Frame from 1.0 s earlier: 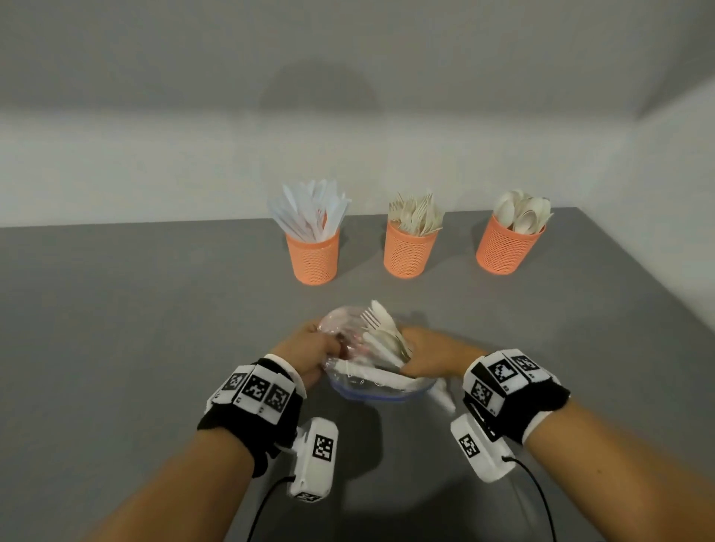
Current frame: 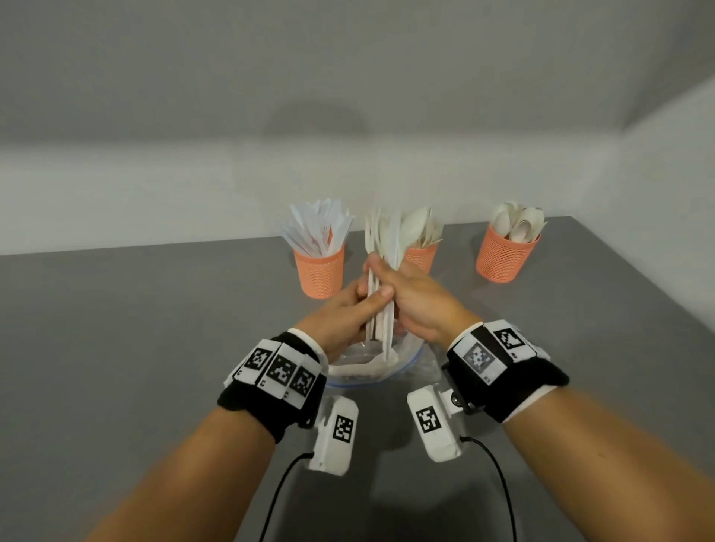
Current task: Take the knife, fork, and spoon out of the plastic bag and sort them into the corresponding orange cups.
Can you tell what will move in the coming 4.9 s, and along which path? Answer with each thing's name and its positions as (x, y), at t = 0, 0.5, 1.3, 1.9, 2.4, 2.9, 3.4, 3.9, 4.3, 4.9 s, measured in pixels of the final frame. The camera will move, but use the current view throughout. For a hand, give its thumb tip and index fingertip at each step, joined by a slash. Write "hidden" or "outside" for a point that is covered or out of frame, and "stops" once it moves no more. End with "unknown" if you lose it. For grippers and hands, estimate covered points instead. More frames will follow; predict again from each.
white plastic knives: (391, 285) (377, 281) (370, 212) (357, 167) (332, 167) (314, 232) hidden hidden hidden hidden
cream plastic forks: (372, 279) (355, 283) (337, 261) (261, 260) (254, 245) (256, 243) (281, 218) (318, 226) (353, 221) (598, 163)
cream plastic spoons: (385, 279) (365, 285) (341, 260) (276, 256) (268, 239) (272, 236) (284, 216) (306, 218) (331, 222) (393, 241)
left hand: (393, 284)/(398, 282) (377, 285)/(388, 302) (347, 283)/(344, 269) (275, 254)/(283, 264) (267, 231)/(280, 235) (274, 229)/(288, 229) (293, 239)/(297, 224) (325, 238)/(308, 205) (343, 235)/(334, 209) (386, 236)/(401, 238)
right hand: (367, 254)/(357, 279) (359, 260)/(360, 290) (350, 230)/(358, 243) (336, 181)/(335, 191) (319, 171)/(312, 179) (302, 225)/(304, 229) (260, 223)/(279, 210) (296, 203)/(296, 207) (347, 210)/(334, 211) (595, 164)/(596, 145)

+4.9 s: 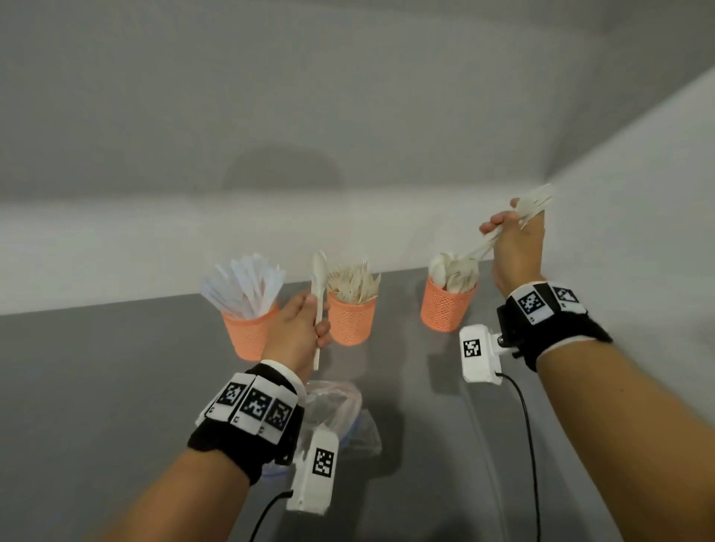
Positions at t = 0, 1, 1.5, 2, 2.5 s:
cream plastic forks: (514, 220) (367, 251) (361, 250) (393, 235) (379, 260)
cream plastic spoons: (320, 304) (317, 273) (317, 272) (317, 273) (321, 266)
left hand: (312, 298)/(327, 301) (318, 272)/(330, 265) (317, 272)/(329, 264) (318, 274)/(329, 264) (322, 267)/(332, 257)
right hand: (512, 220)/(510, 204) (363, 249)/(355, 246) (356, 238)/(349, 243) (392, 226)/(384, 223) (366, 251)/(369, 260)

